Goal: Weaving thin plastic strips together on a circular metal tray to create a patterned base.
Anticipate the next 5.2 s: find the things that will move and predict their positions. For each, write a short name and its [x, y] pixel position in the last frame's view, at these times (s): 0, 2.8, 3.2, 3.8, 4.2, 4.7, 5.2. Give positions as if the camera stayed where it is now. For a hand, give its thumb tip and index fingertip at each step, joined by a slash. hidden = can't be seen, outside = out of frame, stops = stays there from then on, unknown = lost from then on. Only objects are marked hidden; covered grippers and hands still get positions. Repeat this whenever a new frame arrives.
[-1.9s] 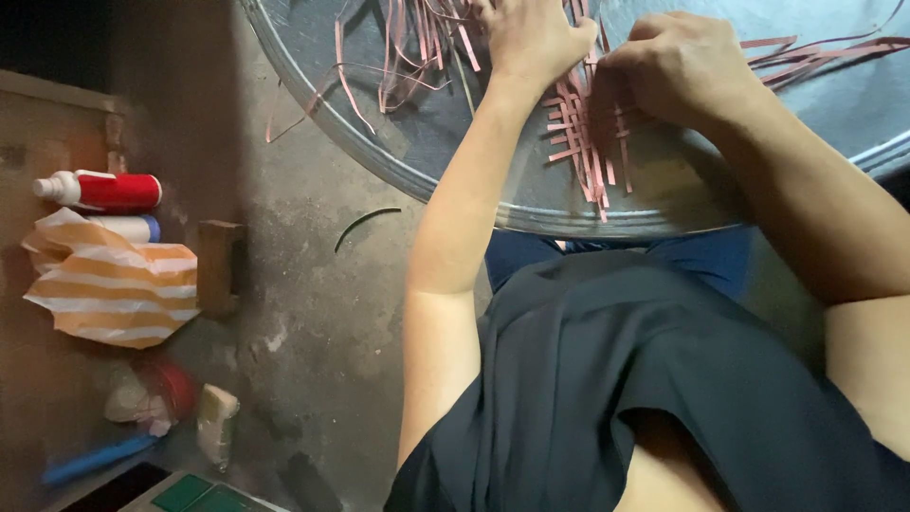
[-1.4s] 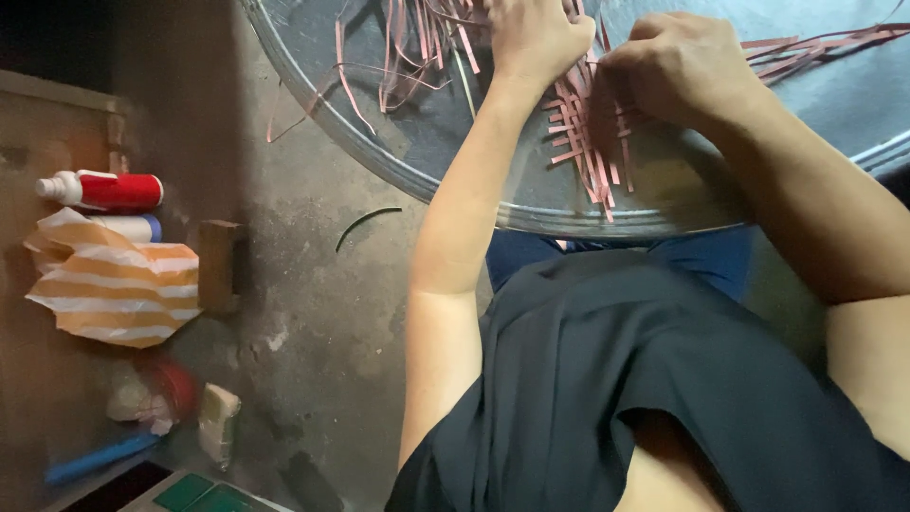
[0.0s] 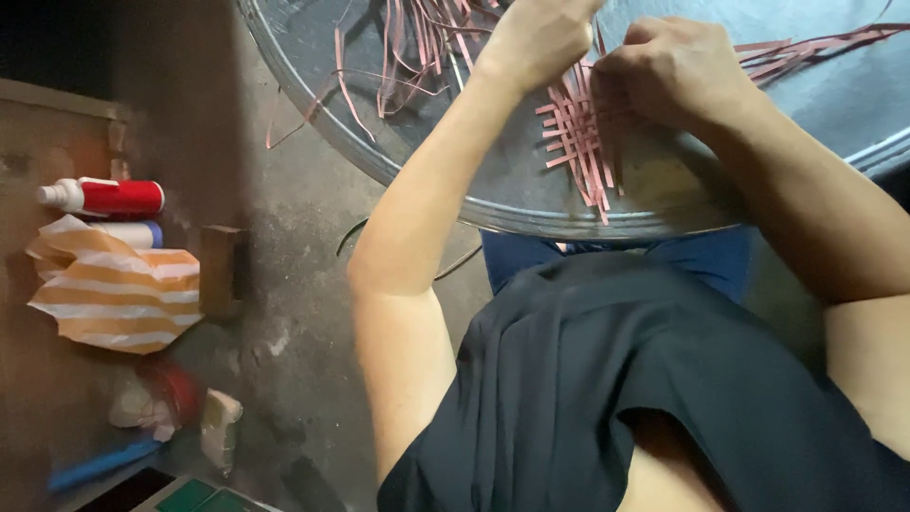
right hand: [622, 73]/[607, 74] [623, 81]/[609, 81] [623, 78]/[609, 81] [602, 78]/[606, 73] [607, 73]/[619, 71] [604, 57]/[608, 59] [592, 64]/[603, 54]

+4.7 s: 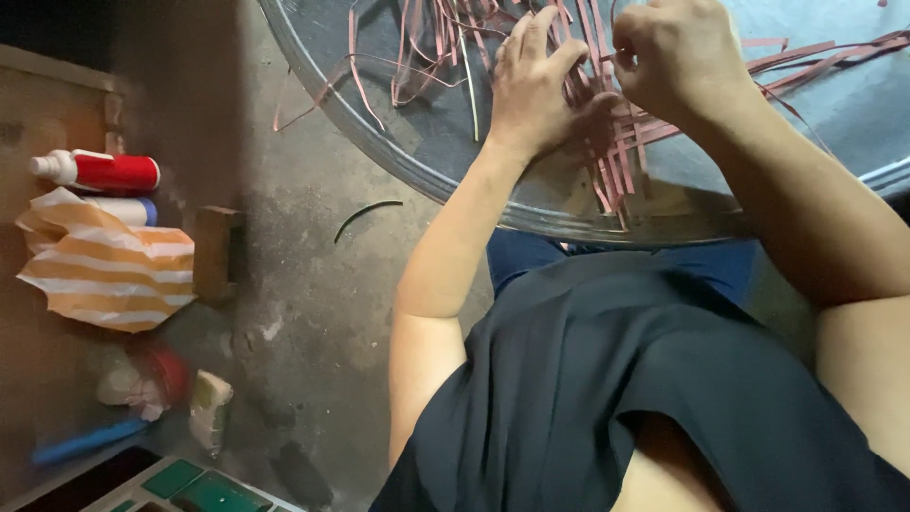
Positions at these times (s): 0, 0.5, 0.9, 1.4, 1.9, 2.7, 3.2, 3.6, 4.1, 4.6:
single pink plastic strip: [609, 57] [610, 59] [608, 61] [606, 64] [609, 63] [610, 66] [612, 76] [618, 88] hidden hidden
left hand: [611, 96]/[581, 53] [605, 97]/[583, 53] [578, 81]/[584, 55] [579, 70]/[574, 65] [573, 69]/[568, 63] [576, 93]/[561, 75] [629, 182]/[595, 119] [622, 185]/[598, 122] [617, 181]/[595, 121] [567, 45]/[559, 23]
right hand: [629, 51]/[633, 54] [615, 58]/[628, 48] [638, 61]/[628, 52] [622, 65]/[627, 50] [653, 71]/[633, 50] [646, 67]/[636, 48] [650, 76]/[633, 58] [652, 86]/[643, 66] [615, 98]/[601, 86] [635, 97]/[598, 86]

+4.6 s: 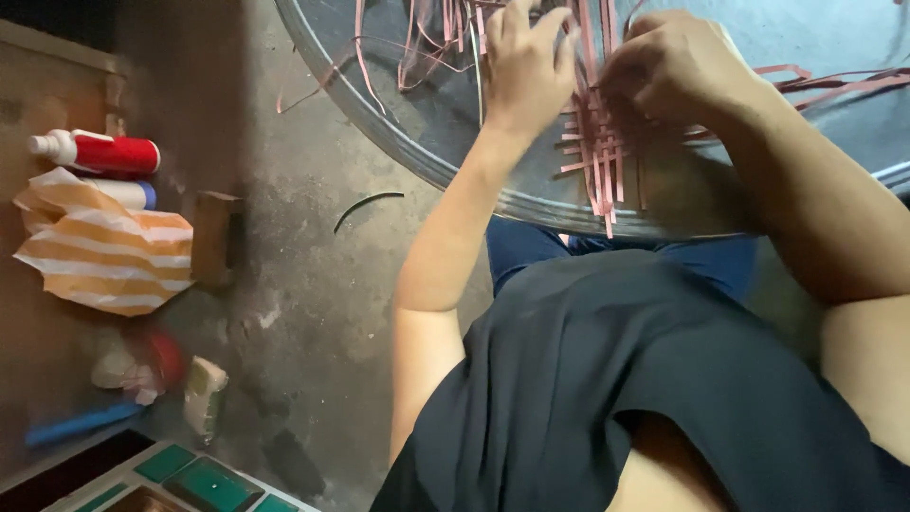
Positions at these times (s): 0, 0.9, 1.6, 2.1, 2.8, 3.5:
left hand: [575, 35]/[568, 12] [585, 70]/[583, 56] [579, 92]/[584, 79] [575, 87]/[583, 74] [579, 104]/[588, 59] [585, 119]/[586, 54]
right hand: [642, 91]/[605, 78] [640, 92]/[607, 75] [638, 87]/[607, 74] [633, 85]/[609, 73] [641, 87]/[630, 51] [691, 76]/[678, 56]

